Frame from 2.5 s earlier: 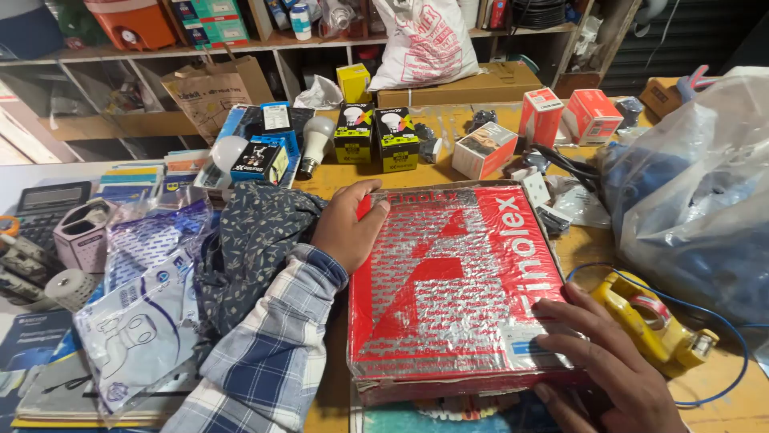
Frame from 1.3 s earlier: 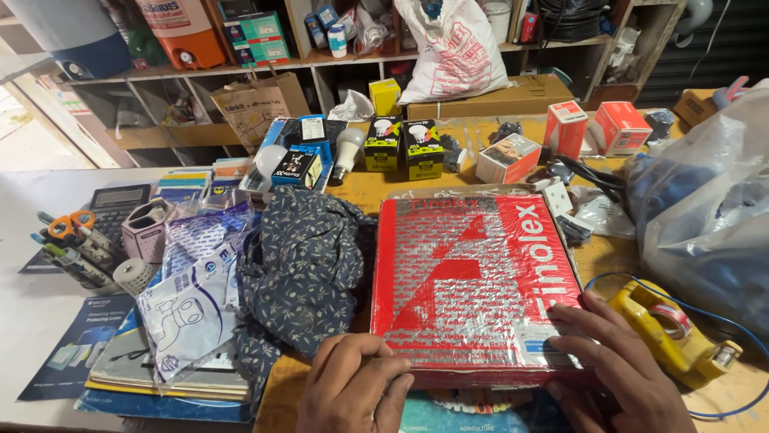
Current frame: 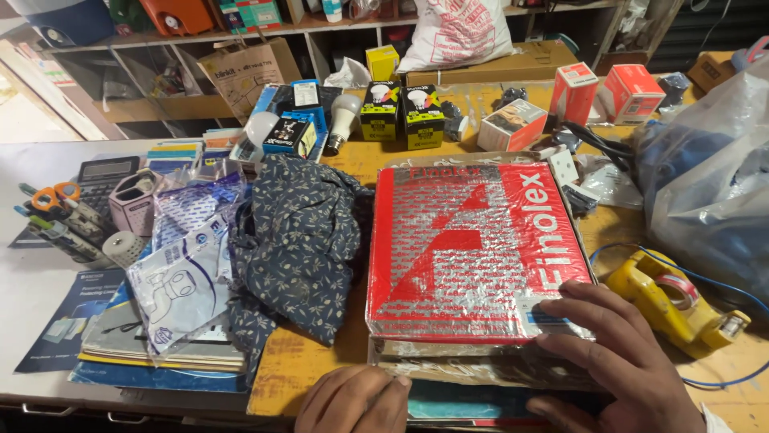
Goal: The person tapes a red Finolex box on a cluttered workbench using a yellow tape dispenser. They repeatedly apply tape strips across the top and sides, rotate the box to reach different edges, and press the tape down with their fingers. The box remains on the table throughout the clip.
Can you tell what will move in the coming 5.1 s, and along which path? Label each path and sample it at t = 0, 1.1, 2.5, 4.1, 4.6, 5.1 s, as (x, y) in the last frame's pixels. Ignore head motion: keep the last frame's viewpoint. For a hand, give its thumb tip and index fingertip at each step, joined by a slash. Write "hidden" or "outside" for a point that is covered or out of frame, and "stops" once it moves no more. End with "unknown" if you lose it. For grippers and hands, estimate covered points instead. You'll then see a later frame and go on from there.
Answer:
thin blue wire: (733, 289) (733, 289) (648, 233) (625, 214) (631, 212) (635, 238)
right hand: (530, 397)/(543, 338) (456, 365)/(455, 352) (677, 219)/(658, 228) (614, 173)/(594, 160) (630, 160)/(620, 152) (671, 180)/(668, 175)

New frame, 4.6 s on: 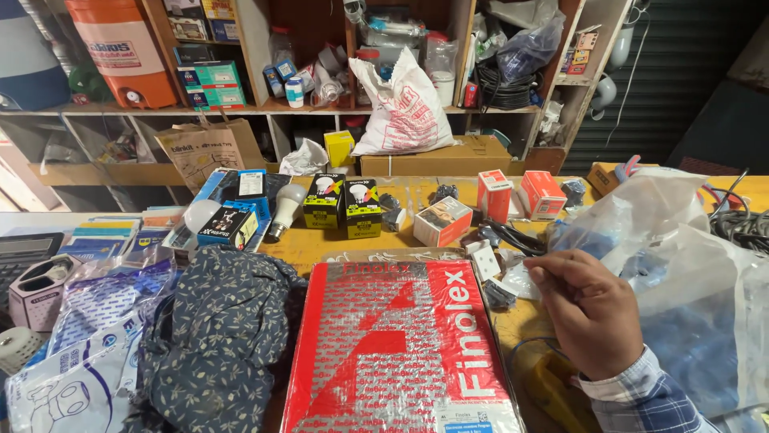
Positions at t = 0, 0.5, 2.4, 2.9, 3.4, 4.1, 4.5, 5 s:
red Finolex box: hidden (414, 349) (402, 347) (402, 347) (428, 336) stops
thin blue wire: (524, 342) (532, 358) outside outside hidden hidden hidden hidden
right hand: (536, 272)/(529, 264) (566, 297)/(565, 291) outside outside outside outside outside outside

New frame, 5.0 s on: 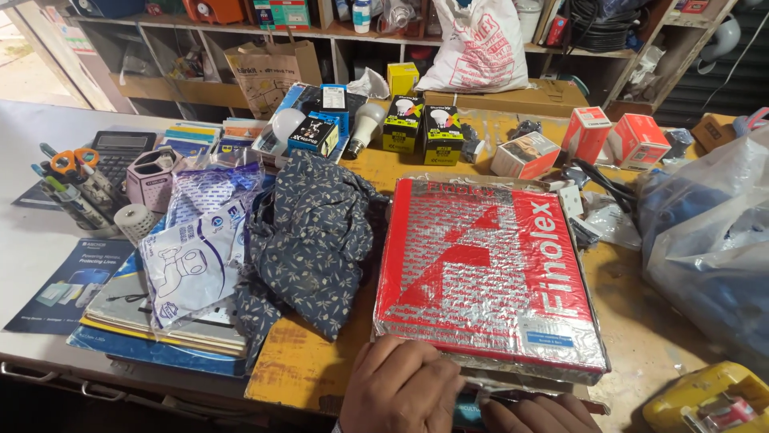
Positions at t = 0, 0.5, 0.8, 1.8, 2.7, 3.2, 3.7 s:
right hand: (484, 423)/(491, 398) (502, 391)/(511, 386) (505, 381)/(513, 382) (514, 382)/(523, 381) (530, 388)/(528, 375) (499, 400)/(498, 390) (550, 383)/(560, 387)

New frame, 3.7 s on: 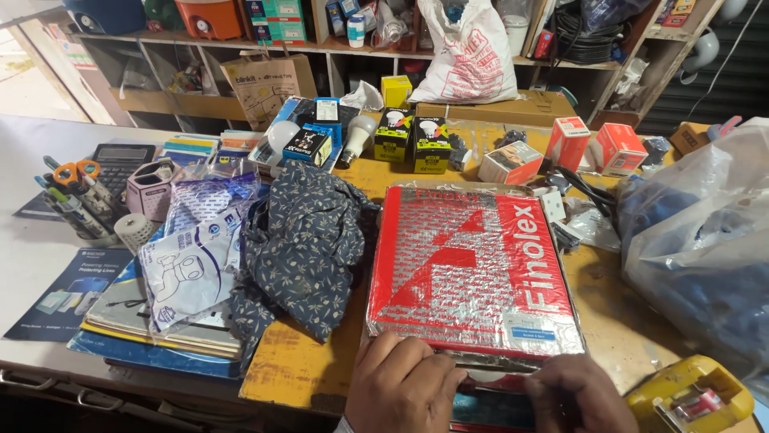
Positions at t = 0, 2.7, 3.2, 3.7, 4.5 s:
red Finolex box: (473, 274) (496, 263) (501, 264) (491, 264) (506, 277)
left hand: (457, 382)/(444, 366) (510, 355)/(503, 348) (499, 378)/(503, 337) (485, 374)/(492, 341) outside/(730, 346)

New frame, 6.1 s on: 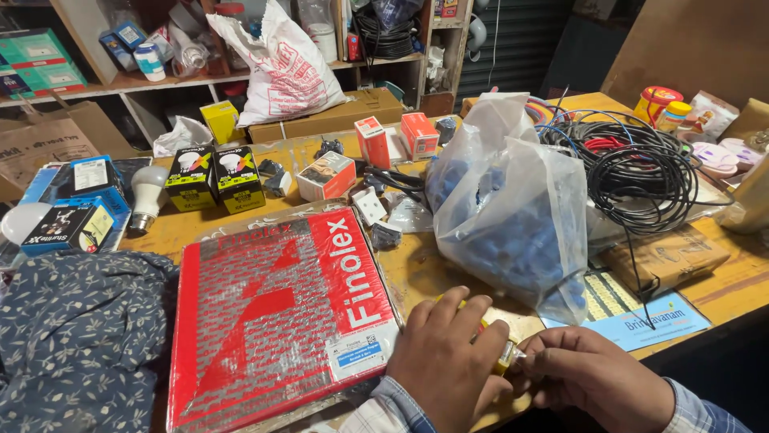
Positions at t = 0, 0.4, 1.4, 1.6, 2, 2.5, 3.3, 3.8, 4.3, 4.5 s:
red Finolex box: (282, 315) (282, 315) (282, 315) (282, 315) (282, 320) (285, 312) (283, 307) (275, 301) (272, 296) (269, 296)
yellow tape dispenser: (490, 346) (489, 355) (446, 334) stops
left hand: (503, 392)/(498, 332) (505, 401)/(510, 344) (515, 415)/(511, 378) (378, 428)/(369, 418) outside/(210, 402) (238, 420)/(222, 391) (257, 430)/(211, 346) (256, 421)/(200, 337) (246, 408)/(201, 354) (247, 409)/(205, 355)
right hand: (535, 355)/(519, 362) (531, 352)/(515, 364) (552, 360)/(538, 353) (519, 368)/(506, 354) (363, 389)/(356, 330) (359, 378)/(346, 307) (353, 386)/(343, 289) (356, 381)/(347, 270) (343, 387)/(343, 267) (333, 381)/(334, 264)

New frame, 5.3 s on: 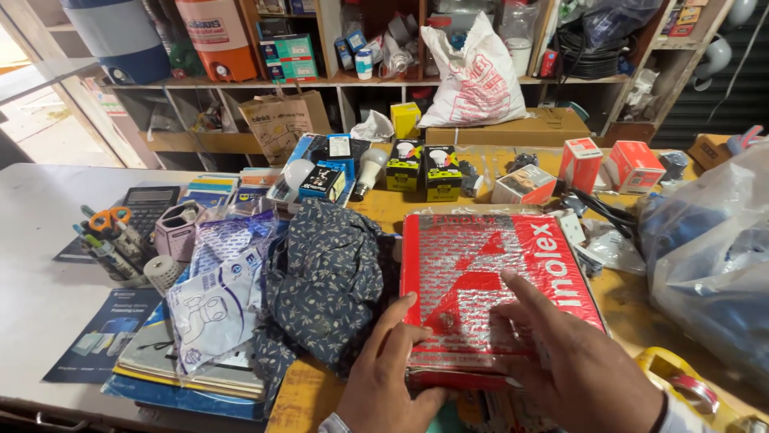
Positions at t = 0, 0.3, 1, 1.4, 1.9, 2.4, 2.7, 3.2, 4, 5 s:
red Finolex box: (499, 295) (497, 297) (498, 303) (500, 301) (491, 295) (485, 294) (484, 297) (483, 296) (453, 290) (435, 291)
strip of clear tape: hidden hidden hidden hidden (473, 382) (482, 382) (480, 374) (456, 371) (450, 366) (444, 362)
left hand: (445, 393)/(422, 340) (441, 397)/(418, 341) (458, 393)/(421, 345) (455, 386)/(426, 350) (439, 382)/(425, 345) (455, 381)/(423, 343) (446, 380)/(428, 340) (442, 379)/(430, 338) (436, 378)/(426, 337) (432, 378)/(422, 339)
right hand: (508, 379)/(509, 279) (497, 386)/(454, 291) (507, 375)/(451, 293) (507, 347)/(468, 266) (491, 399)/(480, 369) (507, 398)/(500, 378) (502, 391)/(493, 363) (475, 384)/(507, 316) (467, 382)/(491, 342) (468, 371)/(468, 345)

